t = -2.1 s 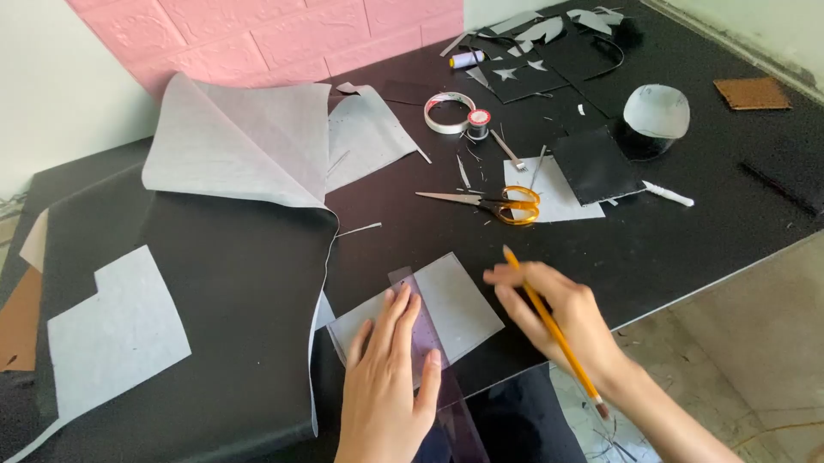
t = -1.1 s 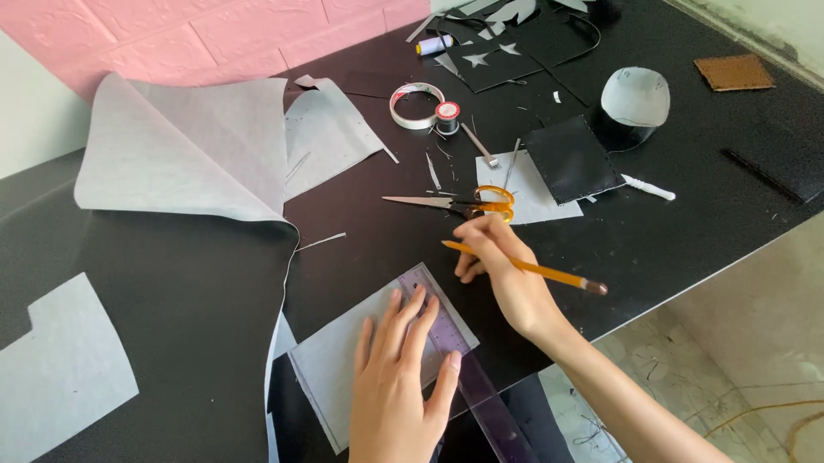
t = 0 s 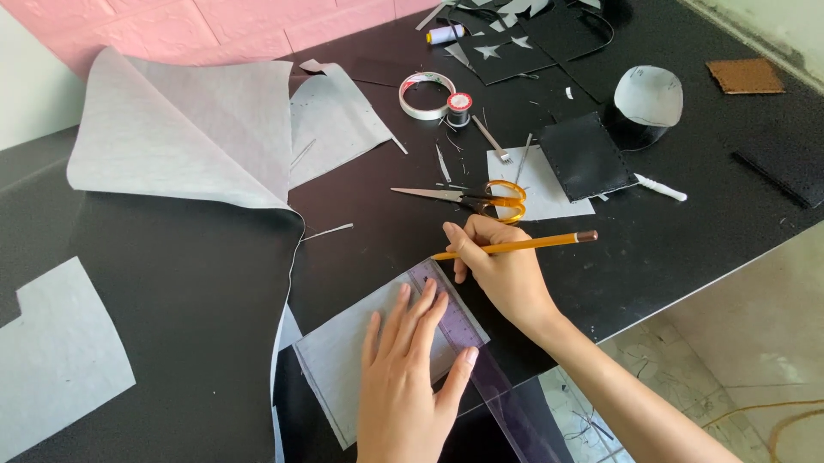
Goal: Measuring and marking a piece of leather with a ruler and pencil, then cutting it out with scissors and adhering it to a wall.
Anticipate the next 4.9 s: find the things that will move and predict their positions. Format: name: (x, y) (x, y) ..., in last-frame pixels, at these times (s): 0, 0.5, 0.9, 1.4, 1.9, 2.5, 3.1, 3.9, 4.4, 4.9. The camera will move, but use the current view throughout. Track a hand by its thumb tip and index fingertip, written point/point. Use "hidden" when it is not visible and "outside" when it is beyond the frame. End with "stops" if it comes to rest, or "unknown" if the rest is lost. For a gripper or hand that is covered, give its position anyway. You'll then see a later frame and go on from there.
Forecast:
yellow pencil: (515, 246) (514, 248) (514, 246) (513, 252) (529, 269) (535, 260) (521, 263) (517, 269) (533, 281) (563, 293)
right hand: (448, 227)/(461, 261) (447, 229)/(460, 263) (447, 227)/(463, 263) (447, 230)/(466, 266) (458, 246)/(479, 281) (470, 233)/(476, 266) (462, 237)/(451, 263) (456, 244)/(461, 273) (469, 255)/(480, 295) (489, 270)/(498, 313)

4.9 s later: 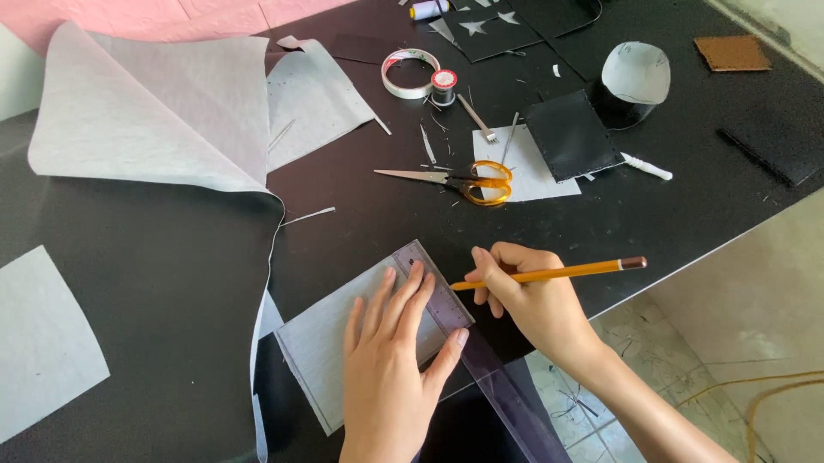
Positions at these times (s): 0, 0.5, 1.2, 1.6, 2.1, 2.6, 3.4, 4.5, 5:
rectangular grey leather piece: (366, 329) (365, 330) (364, 330) (362, 331) (362, 335) (369, 333) (396, 335) (180, 149) (192, 138)
translucent purple ruler: (471, 350) (472, 351) (472, 350) (474, 350) (474, 352) (481, 359) (570, 222) (430, 248) (430, 248)
yellow pencil: (548, 274) (568, 297) (571, 292) (500, 219) (591, 318) (580, 415) (671, 318) (444, 268) (349, 200)
left hand: (462, 329)/(432, 278) (462, 329)/(433, 278) (462, 331)/(432, 278) (459, 331)/(428, 279) (458, 334)/(427, 281) (434, 321)/(429, 271) (399, 295)/(346, 305) (92, 120)/(112, 136) (108, 110)/(139, 117)
right hand: (474, 253)/(483, 296) (490, 277)/(511, 322) (493, 271)/(491, 314) (430, 207)/(439, 246) (501, 296)/(516, 345) (526, 439)/(524, 453) (635, 329)/(673, 336) (439, 293)/(437, 256) (332, 164)/(316, 180)

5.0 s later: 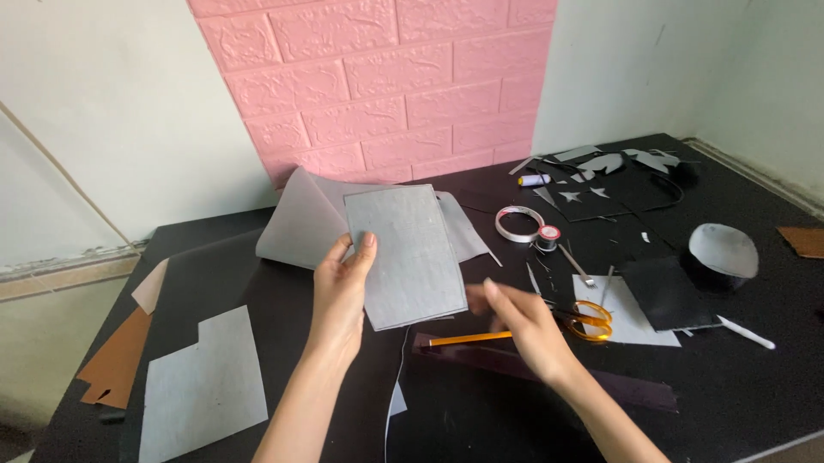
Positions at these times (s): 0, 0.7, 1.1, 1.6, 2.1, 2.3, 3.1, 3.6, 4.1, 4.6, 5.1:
rectangular grey leather piece: (406, 256) (398, 263) (388, 260) (378, 259) (372, 255) (371, 257) (338, 254) (366, 255) (351, 254) (346, 250) (349, 243)
orange-handled scissors: (564, 315) (564, 315) (564, 315) (564, 315) (564, 315) (564, 315) (564, 315) (552, 310) (540, 234) (428, 230) (461, 236)
left hand: (374, 235)/(376, 239) (413, 278)/(406, 289) (402, 271)/(403, 266) (391, 267)/(389, 260) (387, 264)/(386, 257) (383, 263)/(384, 261) (352, 260)/(349, 250) (381, 268)/(385, 279) (359, 256)/(369, 280) (347, 252)/(359, 275) (347, 254)/(354, 256)
right hand: (488, 286)/(462, 294) (442, 265)/(426, 254) (435, 276)/(433, 270) (493, 258)/(487, 249) (581, 311)/(570, 305) (600, 311)/(596, 309) (673, 308)/(673, 296) (588, 324)/(589, 320) (534, 281)/(539, 274) (416, 270)/(429, 273) (428, 267)/(436, 273)

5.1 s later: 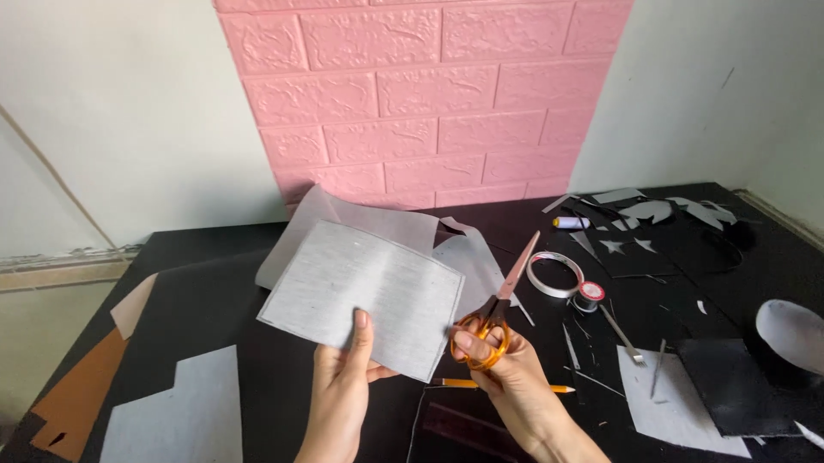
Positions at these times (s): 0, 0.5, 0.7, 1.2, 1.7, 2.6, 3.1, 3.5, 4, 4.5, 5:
rectangular grey leather piece: (364, 297) (389, 336) (355, 312) (315, 305) (338, 308) (335, 309) (335, 310) (331, 307) (323, 309) stops
orange-handled scissors: (500, 302) (500, 305) (468, 310) (381, 372) (385, 367) (383, 369) (374, 369) (371, 364) (368, 367) (363, 369) (360, 368)
left hand: (361, 316)/(367, 309) (432, 359)/(424, 330) (384, 320)/(380, 316) (335, 304)/(348, 329) (379, 319)/(391, 327) (381, 325)/(395, 336) (384, 327)/(395, 336) (382, 323)/(394, 337) (373, 320)/(388, 339) (372, 321)/(389, 336) (373, 319)/(382, 335)
right hand: (456, 336)/(465, 343) (454, 344)/(465, 341) (448, 349)/(448, 349) (416, 400)/(416, 435) (421, 408)/(410, 435) (419, 410)/(410, 431) (417, 408)/(410, 436) (419, 407)/(413, 439) (416, 404)/(416, 438) (415, 409)/(411, 435) (415, 408)/(409, 434)

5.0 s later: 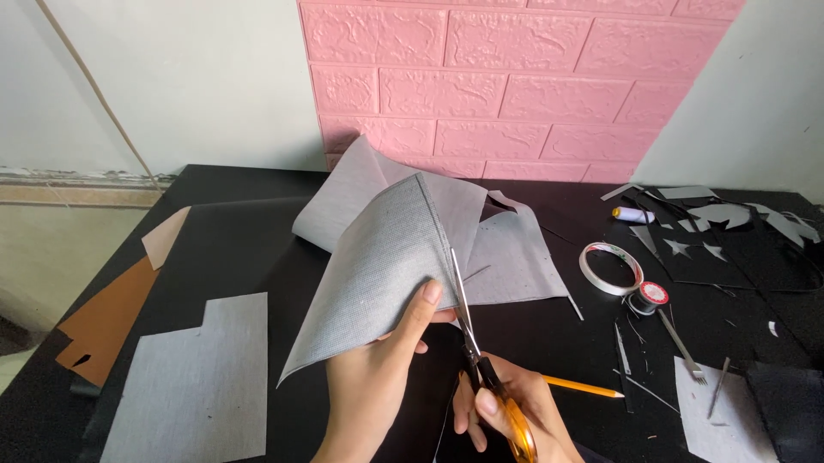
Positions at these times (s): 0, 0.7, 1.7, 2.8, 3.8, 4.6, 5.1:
left hand: (440, 288)/(444, 306) (433, 287)/(451, 308) (437, 288)/(448, 311) (433, 282)/(441, 300) (426, 278)/(429, 296) (433, 285)/(451, 325) (434, 284)/(454, 317)
right hand: (478, 394)/(458, 417) (479, 396)/(461, 422) (479, 395)/(458, 422) (475, 391)/(460, 420) (465, 385)/(466, 424) (472, 386)/(466, 430) (473, 387)/(470, 431)

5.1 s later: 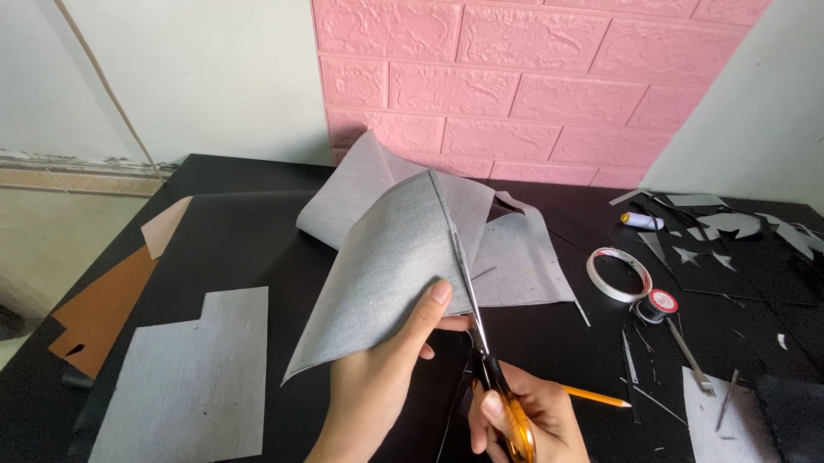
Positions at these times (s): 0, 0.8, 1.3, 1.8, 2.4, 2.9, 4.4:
rectangular grey leather piece: (388, 269) (384, 269) (404, 281) (406, 282) (404, 282) (405, 284) (411, 290)
orange-handled scissors: (484, 347) (478, 347) (497, 349) (498, 347) (497, 348) (497, 345) (504, 343)
left hand: (445, 286)/(465, 321) (442, 286)/(457, 324) (467, 309)/(465, 315) (471, 312)/(471, 306) (466, 310)/(445, 356) (467, 310)/(455, 342) (475, 321)/(471, 338)
right hand: (483, 394)/(477, 440) (476, 392)/(475, 440) (498, 399)/(488, 428) (493, 396)/(486, 429) (495, 398)/(482, 437) (495, 395)/(482, 435) (503, 387)/(494, 425)

